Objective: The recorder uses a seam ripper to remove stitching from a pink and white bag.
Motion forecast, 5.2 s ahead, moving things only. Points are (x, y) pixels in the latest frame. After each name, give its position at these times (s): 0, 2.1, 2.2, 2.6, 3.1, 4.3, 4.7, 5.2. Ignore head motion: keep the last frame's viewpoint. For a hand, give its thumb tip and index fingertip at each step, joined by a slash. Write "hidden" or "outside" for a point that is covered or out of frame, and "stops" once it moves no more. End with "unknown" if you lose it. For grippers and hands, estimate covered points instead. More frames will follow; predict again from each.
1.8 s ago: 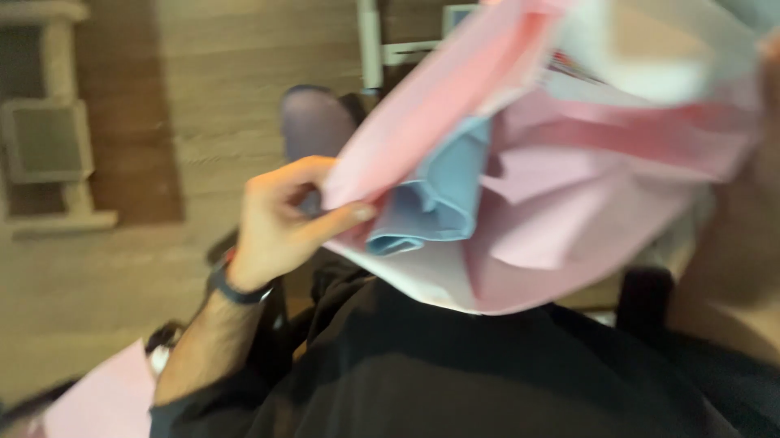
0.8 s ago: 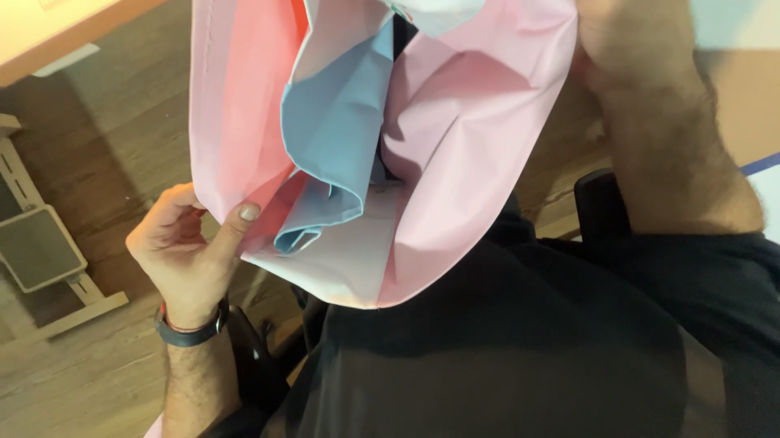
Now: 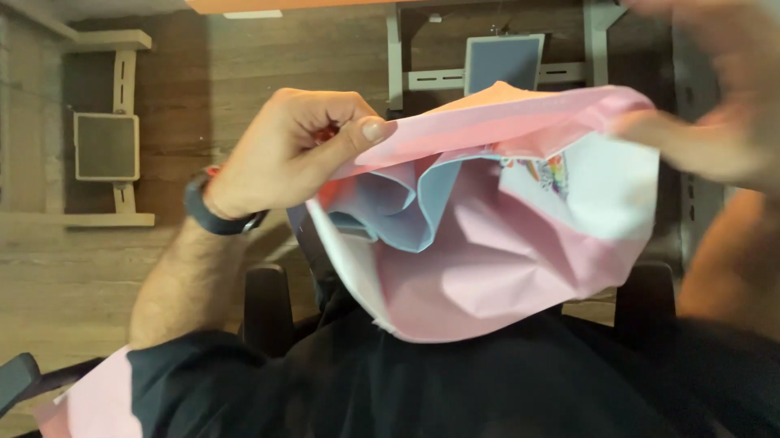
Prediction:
pink and white bag: (481, 207) (490, 79) (489, 82) (454, 95) (443, 99) (448, 90) (445, 64) (453, 32)
left hand: (379, 128)/(376, 148) outside/(382, 2) outside/(382, 0) (327, 1)/(329, 7) (304, 33)/(307, 44) (300, 44)/(298, 52) (310, 7)/outside outside

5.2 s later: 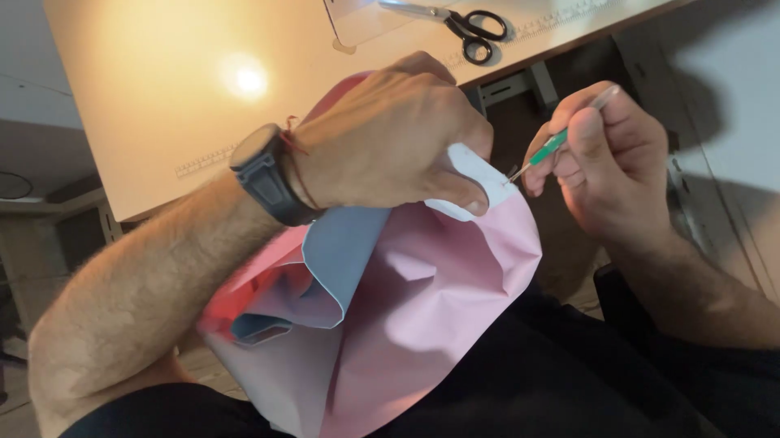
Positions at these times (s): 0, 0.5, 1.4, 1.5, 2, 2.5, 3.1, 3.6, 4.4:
pink and white bag: (372, 262) (375, 261) (371, 274) (370, 275) (380, 276) (379, 274) (378, 277) (368, 286) outside
green seam ripper: (556, 142) (548, 151) (581, 159) (585, 159) (556, 147) (571, 134) (554, 146) (556, 156) hidden
left hand: (474, 212)/(478, 167) (478, 182)/(484, 181) (479, 176)/(481, 182) (480, 177)/(480, 182) (490, 175)/(490, 180) (488, 177)/(479, 183) (487, 175)/(478, 180) (462, 173)/(447, 180) (253, 401)/(238, 390)
right hand: (584, 118)/(558, 138) (575, 134)/(559, 132) (616, 150)/(597, 138) (620, 153)/(602, 138) (584, 111)/(565, 142) (596, 91)/(569, 128) (595, 108)/(571, 142) (557, 114)/(542, 156) unknown

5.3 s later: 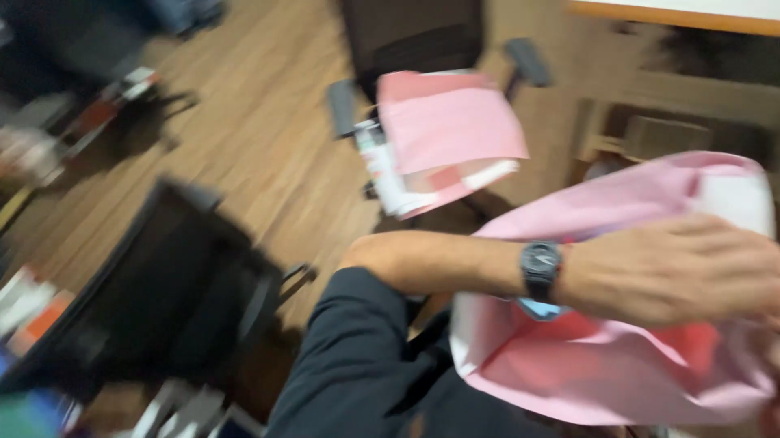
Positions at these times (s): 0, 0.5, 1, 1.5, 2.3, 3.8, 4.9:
pink and white bag: (615, 322) (694, 329) outside (749, 397) (736, 374) (714, 370) (737, 378)
left hand: (731, 318)/(749, 305) outside outside (775, 258)/outside outside outside outside
right hand: (763, 347)/(747, 325) outside outside outside outside outside outside

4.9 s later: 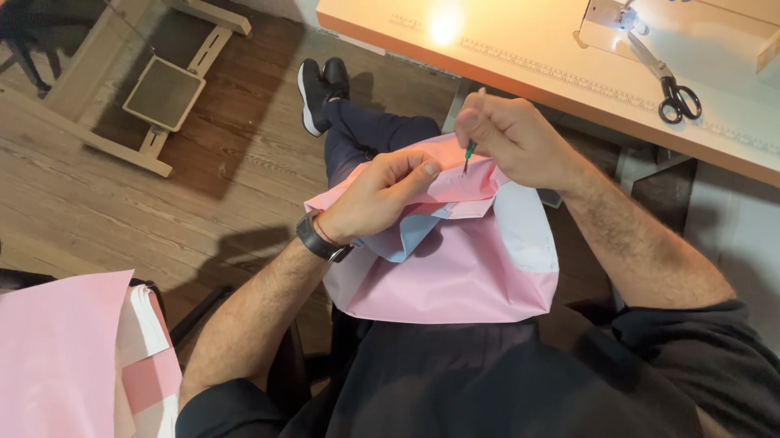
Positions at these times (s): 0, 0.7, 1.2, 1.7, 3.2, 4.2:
green seam ripper: (472, 142) (474, 131) (476, 124) (481, 119) (494, 118) (482, 125)
left hand: (434, 168)/(441, 185) (426, 156)/(431, 162) (442, 167)/(448, 150) (343, 104)/(336, 103) (432, 154)/(425, 150) (450, 155)/(447, 150)
right hand: (467, 119)/(472, 145) (478, 169)/(478, 137) (465, 150)/(488, 140) (470, 146)/(492, 134) (487, 140)/(505, 131) (474, 141)/(496, 131)

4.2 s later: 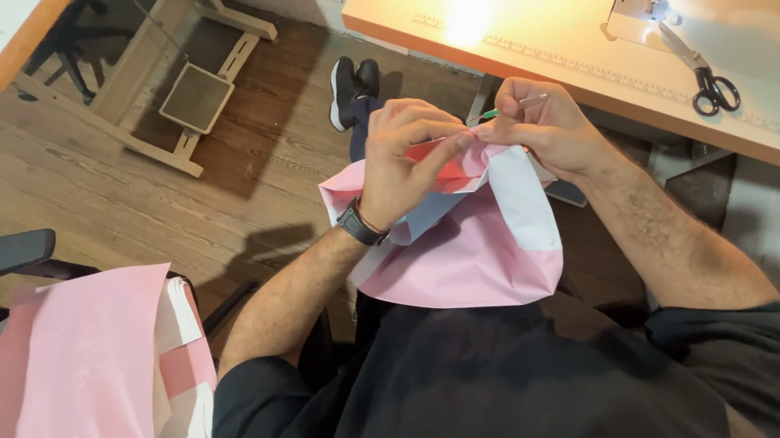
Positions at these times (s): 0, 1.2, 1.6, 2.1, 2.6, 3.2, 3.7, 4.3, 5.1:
pink and white bag: (451, 217) (442, 216) (441, 189) (441, 189) (438, 187) (441, 184) (443, 180) (450, 186) (444, 187)
green seam ripper: (497, 112) (503, 103) (548, 159) (544, 156) (526, 177) (505, 172) (524, 243) (508, 158) (495, 195)
left hand: (464, 142)/(461, 136) (428, 141)/(426, 138) (409, 181)/(415, 177) (444, 199)/(447, 192) (441, 204)/(461, 190) (451, 209)/(468, 194) (445, 203)/(458, 189) (456, 197)/(445, 187) (453, 190)/(441, 182)
right hand: (489, 129)/(511, 118) (485, 172)/(511, 140) (512, 190)/(538, 185) (520, 189)/(523, 172) (548, 157)/(528, 177) (520, 146)/(506, 172) (515, 210)/(521, 236) (523, 128)/(511, 152) (504, 166)/(492, 185)

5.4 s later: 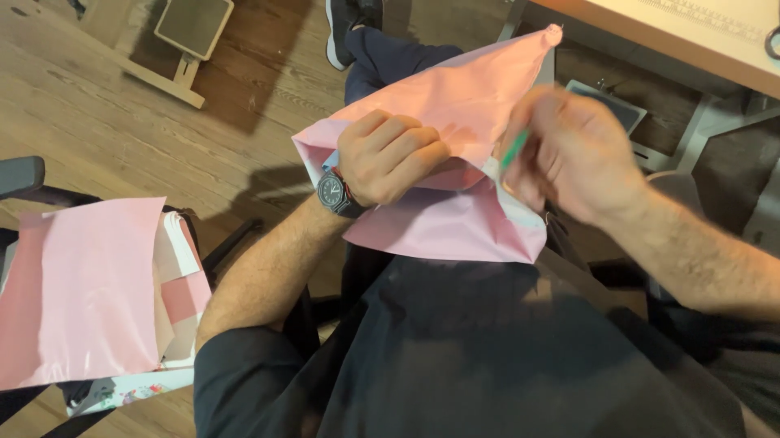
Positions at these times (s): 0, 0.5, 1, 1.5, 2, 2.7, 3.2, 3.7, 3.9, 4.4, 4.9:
green seam ripper: (518, 144) (520, 111) (507, 129) (546, 87) (497, 107) (490, 119) (505, 96) (492, 107) (492, 108) (482, 125) (477, 123)
left hand: (455, 150)/(438, 142) (435, 154)/(445, 142) (436, 155)/(447, 141) (431, 150)/(440, 140) (432, 143)/(433, 138) (429, 141)/(434, 133) (426, 139)/(428, 134) (422, 139)/(431, 129) (419, 141)/(430, 132) (428, 143)/(427, 133) (427, 142)/(434, 131)
right hand: (552, 99)/(524, 131) (542, 73)/(527, 100) (529, 93)/(513, 119) (579, 58)/(564, 73) (505, 77)/(501, 60) (497, 91)/(492, 77) (514, 70)/(515, 58) (503, 81)/(496, 68) (504, 79)/(495, 79) (495, 132)/(491, 114) (492, 130)/(478, 114)

